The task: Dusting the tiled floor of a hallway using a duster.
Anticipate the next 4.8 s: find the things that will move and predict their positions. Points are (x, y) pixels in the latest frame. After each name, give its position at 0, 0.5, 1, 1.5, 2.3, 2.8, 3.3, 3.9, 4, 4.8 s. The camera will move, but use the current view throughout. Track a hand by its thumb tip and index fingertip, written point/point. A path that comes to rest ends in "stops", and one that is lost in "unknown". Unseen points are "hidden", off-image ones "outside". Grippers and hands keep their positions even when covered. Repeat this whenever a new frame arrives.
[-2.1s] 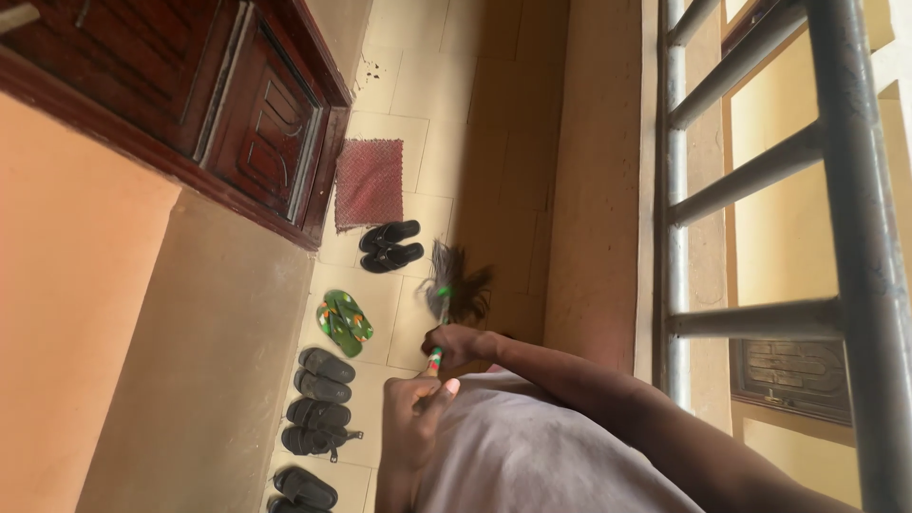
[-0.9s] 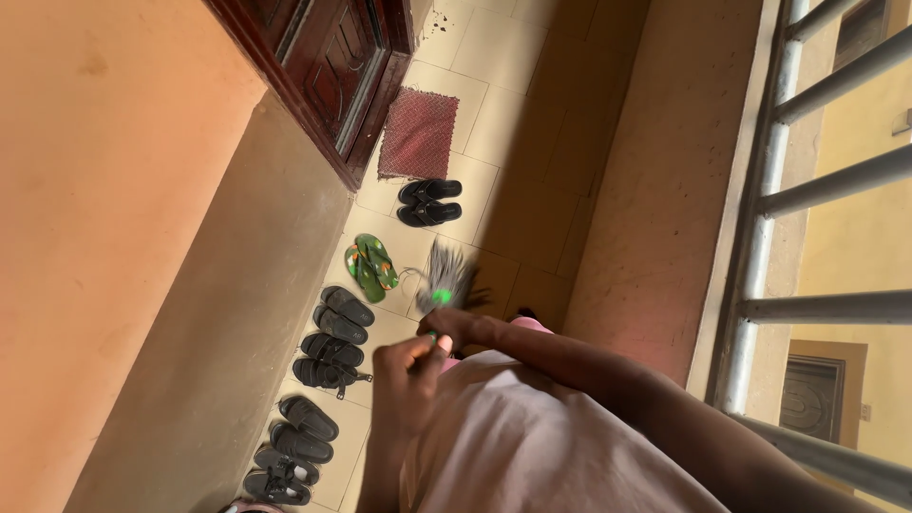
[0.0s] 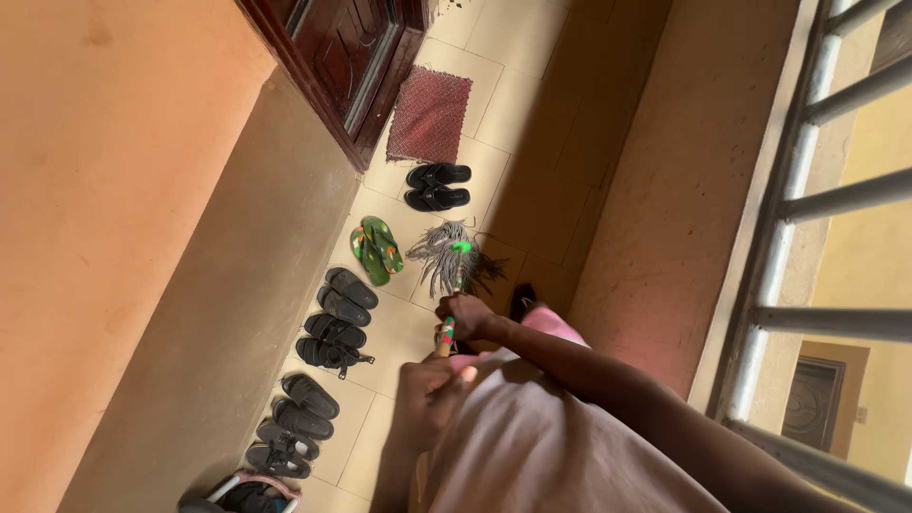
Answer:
grey string mop duster with patterned handle: (460, 256) (466, 274) (541, 201) (552, 204) (599, 183) (636, 162) (638, 172) (659, 110) (658, 97) (660, 77)
left hand: (470, 371)/(458, 394) (554, 322)/(511, 328) (518, 274)/(515, 289) (582, 208)/(565, 240) (606, 172)/(584, 210) (693, 171)/(673, 189) (636, 128)/(610, 158) (693, 131)/(650, 137) (674, 117)/(644, 125) outside
right hand: (438, 331)/(449, 322) (469, 319)/(464, 303) (494, 265)/(495, 258) (509, 260)/(506, 256) (535, 235)/(539, 234) (571, 220)/(575, 215) (562, 209)/(565, 208) (590, 166)/(598, 171) (587, 157)/(593, 164) (593, 112)/(590, 119)

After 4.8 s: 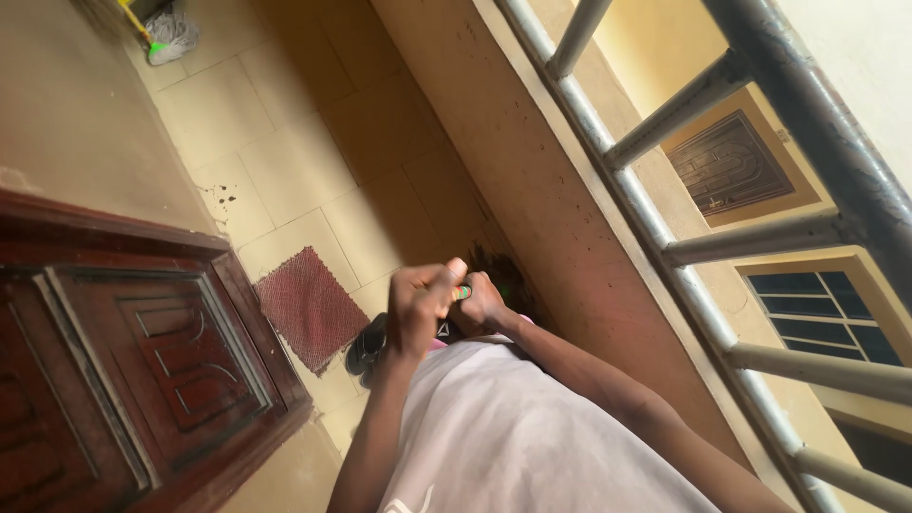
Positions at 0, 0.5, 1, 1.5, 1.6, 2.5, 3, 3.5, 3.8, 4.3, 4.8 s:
grey string mop duster with patterned handle: (492, 276) (459, 227) (489, 279) (458, 236) (447, 221) (447, 215) (438, 159) (475, 152) (462, 122) (454, 162) (455, 167)
left hand: (454, 265)/(437, 307) (478, 306)/(452, 328) (433, 244)/(415, 289) (468, 298)/(443, 321) (472, 310)/(445, 325) (456, 248)/(430, 278) (450, 223)/(435, 255) (473, 147)/(468, 186) (527, 193)/(502, 214) (462, 149)/(465, 189) (494, 178)/(502, 215)
right hand: (457, 297)/(459, 298) (439, 275)/(451, 271) (448, 306)/(457, 309) (438, 275)/(440, 269) (434, 272)/(440, 267) (429, 261)/(434, 254) (431, 236)/(438, 223) (455, 215)/(459, 208) (461, 204)/(462, 193) (438, 252)/(443, 245) (456, 241)/(453, 231)

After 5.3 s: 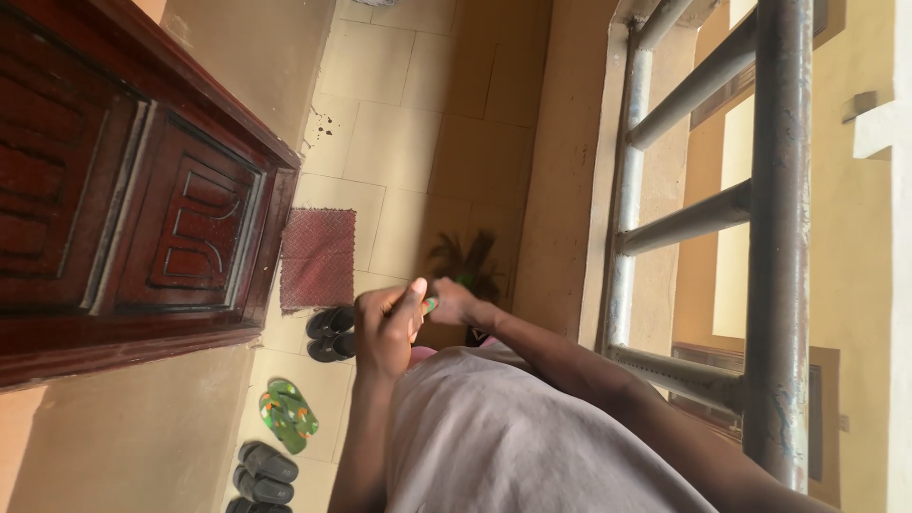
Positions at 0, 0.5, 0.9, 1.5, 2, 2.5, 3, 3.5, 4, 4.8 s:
grey string mop duster with patterned handle: (466, 274) (438, 278) (464, 240) (436, 244) (413, 247) (343, 308) (350, 292) (381, 262) (348, 300) (397, 199)
left hand: (416, 281)/(404, 330) (452, 304)/(435, 334) (437, 345)/(413, 363) (381, 276)/(365, 314) (373, 374)/(358, 382) (264, 337)/(261, 358) (312, 399)/(286, 412) (337, 375)/(311, 398) (296, 324)/(290, 336) (377, 249)/(384, 285)
right hand: (425, 311)/(431, 306) (401, 347)/(403, 339) (442, 306)/(454, 298) (370, 326)/(378, 328) (403, 316)/(414, 310) (341, 360)/(351, 356) (369, 340)/(369, 332) (384, 330)/(389, 320) (338, 342)/(337, 335) (406, 269)/(389, 270)

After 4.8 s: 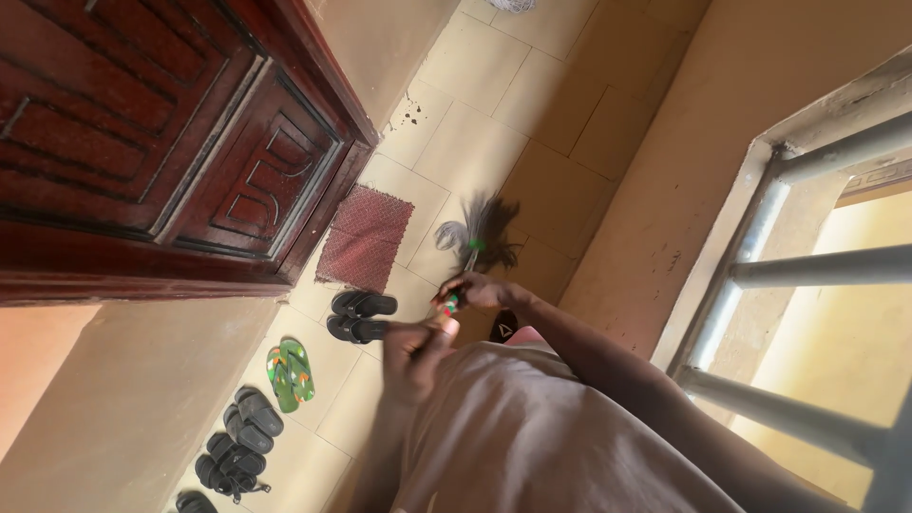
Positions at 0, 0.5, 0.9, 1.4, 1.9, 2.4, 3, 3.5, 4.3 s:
grey string mop duster with patterned handle: (475, 252) (496, 264) (484, 219) (409, 229) (400, 204) (389, 235) (423, 176) (443, 159) (458, 137)
left hand: (449, 324)/(443, 357) (528, 286)/(519, 315) (517, 333)/(486, 347) (406, 225)/(381, 258) (384, 286)/(351, 295) (337, 239)/(313, 267) (427, 244)/(389, 255) (432, 150)/(409, 186) (483, 186)/(461, 203)
right hand: (454, 309)/(437, 303) (464, 304)/(467, 302) (458, 289)/(477, 285) (388, 268)/(398, 277) (393, 264)/(410, 262) (392, 286)/(404, 274) (419, 250)/(430, 242) (428, 231)/(426, 228) (445, 217)/(452, 213)

